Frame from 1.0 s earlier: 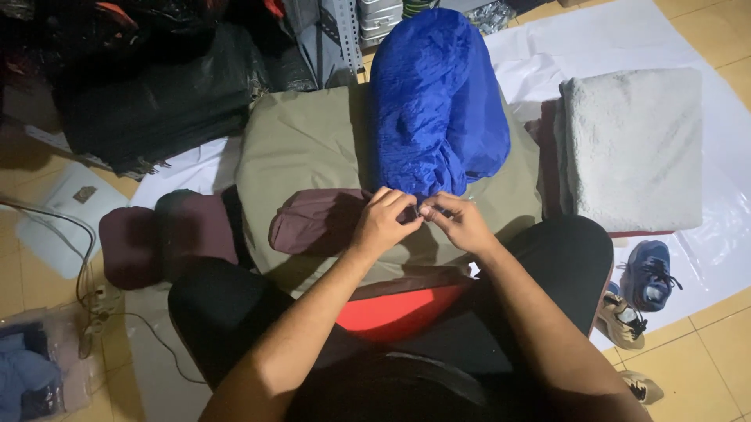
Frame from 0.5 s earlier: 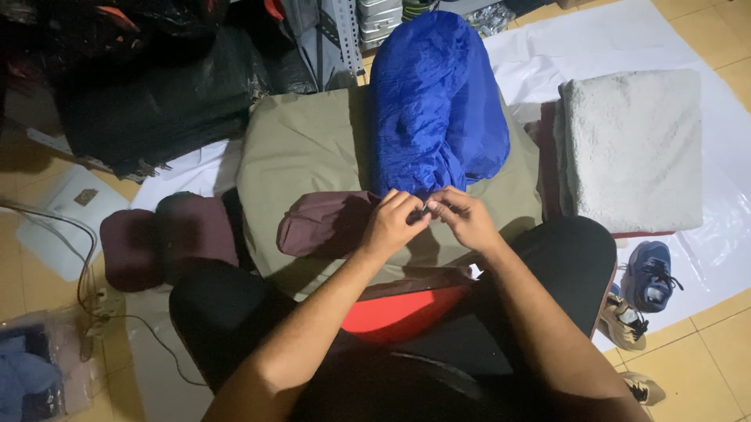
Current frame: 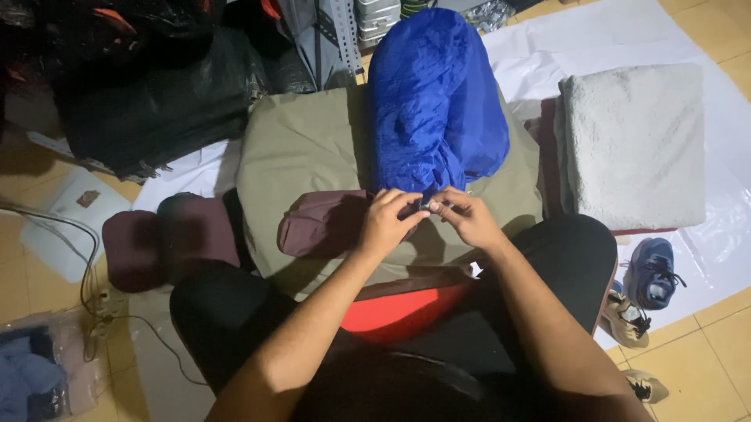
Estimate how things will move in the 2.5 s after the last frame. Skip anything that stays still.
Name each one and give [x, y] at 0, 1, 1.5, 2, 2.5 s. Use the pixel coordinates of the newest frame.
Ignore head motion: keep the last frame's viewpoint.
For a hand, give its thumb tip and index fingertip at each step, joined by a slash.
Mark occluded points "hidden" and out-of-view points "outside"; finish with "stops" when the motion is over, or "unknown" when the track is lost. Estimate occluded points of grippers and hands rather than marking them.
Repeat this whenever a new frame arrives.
maroon drawstring bag: [345, 220] [367, 229] [365, 216] [365, 204] [368, 199]
left hand: [427, 216]/[421, 198] [349, 219]/[314, 206] [297, 195]/[292, 192] [296, 193]/[287, 190] [270, 170]/[266, 169]
right hand: [432, 208]/[430, 207] [468, 219]/[469, 209] [447, 206]/[445, 208] [441, 196]/[450, 185] [454, 181]/[468, 186]

